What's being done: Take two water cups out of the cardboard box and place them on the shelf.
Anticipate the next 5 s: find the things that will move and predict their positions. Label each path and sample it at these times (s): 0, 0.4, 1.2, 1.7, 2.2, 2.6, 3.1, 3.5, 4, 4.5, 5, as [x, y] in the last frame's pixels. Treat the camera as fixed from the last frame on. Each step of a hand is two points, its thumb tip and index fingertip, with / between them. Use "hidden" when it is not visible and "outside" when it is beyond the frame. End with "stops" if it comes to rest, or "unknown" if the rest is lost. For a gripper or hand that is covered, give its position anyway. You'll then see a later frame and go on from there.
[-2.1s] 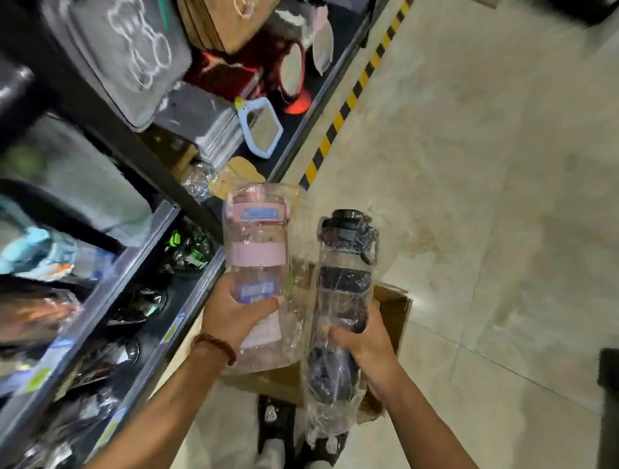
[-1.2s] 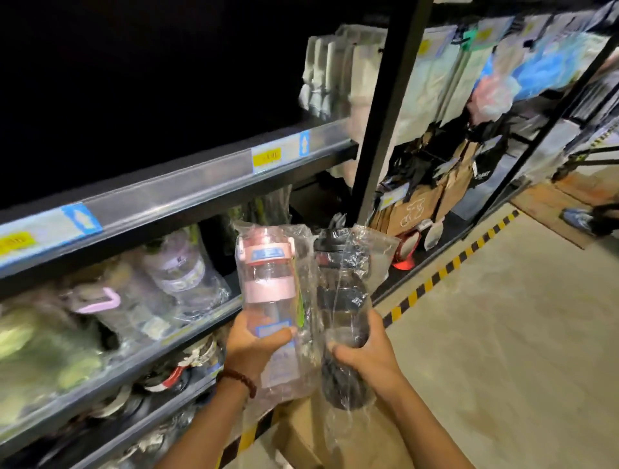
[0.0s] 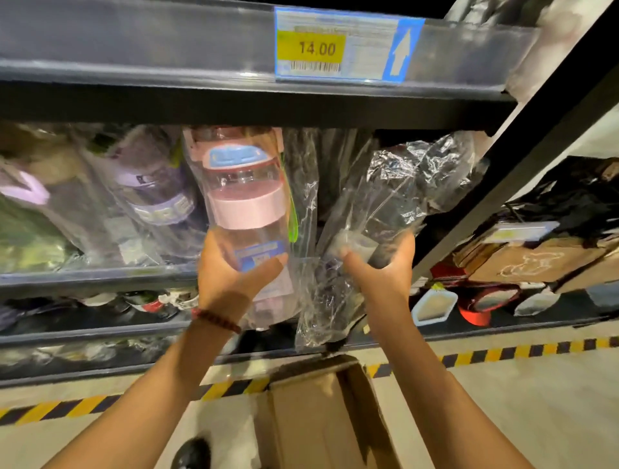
clear water bottle with pink lid and band: [251, 224] [251, 209] [249, 198] [243, 199] [239, 197] [239, 199] [233, 203] [244, 203] [252, 195] [264, 193] [267, 193]
clear water bottle with black lid: [368, 237] [361, 219] [360, 214] [367, 218] [367, 213] [368, 212] [365, 220] [389, 199] [394, 197] [379, 187] [367, 185]
left hand: [285, 260]/[247, 222] [283, 238]/[246, 199] [281, 222]/[241, 182] [276, 219]/[236, 180] [274, 219]/[232, 182] [276, 222]/[231, 191] [275, 230]/[228, 188] [284, 227]/[236, 187] [292, 211]/[245, 185] [294, 218]/[250, 194] [297, 215]/[269, 201]
right hand: [343, 245]/[405, 220] [331, 227]/[392, 206] [331, 220]/[380, 198] [327, 232]/[377, 217] [323, 224]/[380, 208] [323, 220]/[381, 205] [330, 234]/[368, 214] [367, 199]/[401, 185] [348, 201]/[412, 199] [324, 206]/[393, 199] [318, 213]/[379, 190]

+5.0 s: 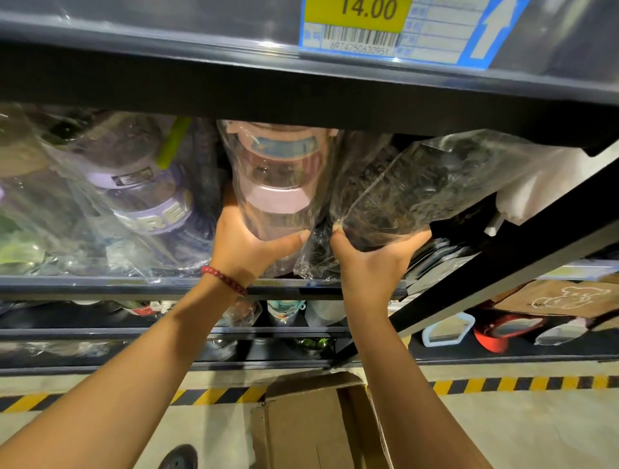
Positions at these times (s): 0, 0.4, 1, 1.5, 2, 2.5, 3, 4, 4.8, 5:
clear water bottle with pink lid and band: [278, 201] [275, 209] [273, 206] [267, 211] [268, 210] [263, 211] [267, 209] stops
clear water bottle with black lid: [399, 201] [387, 202] [383, 202] [382, 204] [387, 215] [388, 226] [394, 210] [404, 204] [396, 205] [397, 207]
left hand: [312, 232]/[279, 210] [302, 251]/[279, 219] [297, 247]/[257, 214] [296, 252]/[251, 211] [290, 247]/[248, 214] [283, 262]/[237, 199] [295, 240]/[245, 212] [293, 243]/[248, 222] stops
right hand: [336, 229]/[413, 209] [330, 232]/[412, 208] [330, 239]/[400, 208] [326, 240]/[400, 204] [351, 236]/[423, 200] [358, 238]/[438, 219] [354, 221]/[437, 190] [365, 218]/[467, 178] [355, 230]/[430, 182] [361, 234]/[430, 187]

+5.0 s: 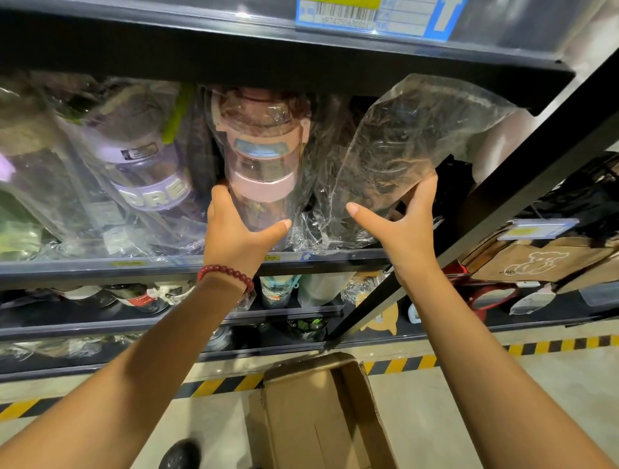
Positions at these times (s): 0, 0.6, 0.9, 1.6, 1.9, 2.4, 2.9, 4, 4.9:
left hand: [287, 218]/[244, 197] [258, 271]/[209, 196] outside unknown
right hand: [349, 203]/[408, 158] [347, 285]/[384, 227] outside/[228, 369] unknown

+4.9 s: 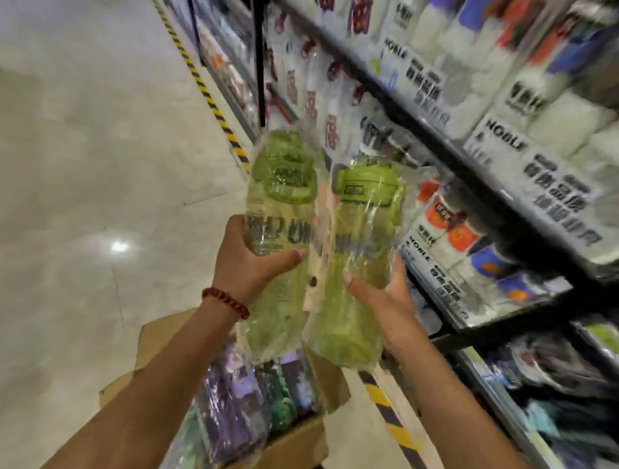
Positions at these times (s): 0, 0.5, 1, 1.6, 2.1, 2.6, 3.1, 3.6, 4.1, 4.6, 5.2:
lime green water bottle: [279, 247] outside hidden hidden outside outside outside outside outside outside outside
lime green water bottle: [360, 263] outside hidden hidden hidden hidden hidden hidden hidden hidden hidden

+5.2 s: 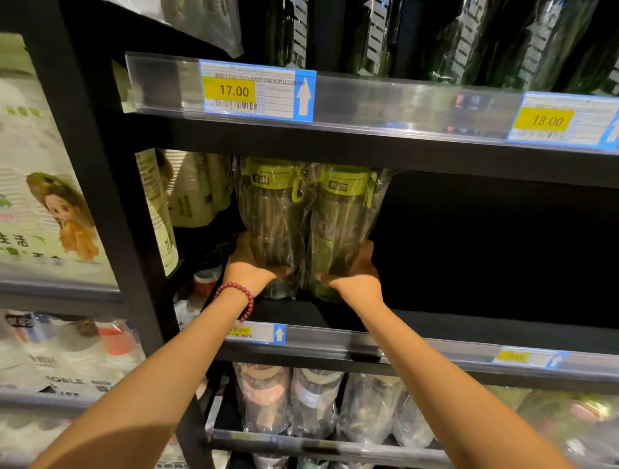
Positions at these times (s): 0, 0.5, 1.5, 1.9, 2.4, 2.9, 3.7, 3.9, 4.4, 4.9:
lime green water bottle: [274, 224] [270, 211] [265, 218] stops
lime green water bottle: [339, 230] [324, 213] [366, 217] stops
left hand: [292, 265]/[255, 231] [281, 250]/[253, 220] [290, 354]/[269, 310] outside unknown
right hand: [316, 272]/[344, 254] [306, 253]/[336, 227] [314, 348]/[315, 315] outside outside outside outside outside outside outside

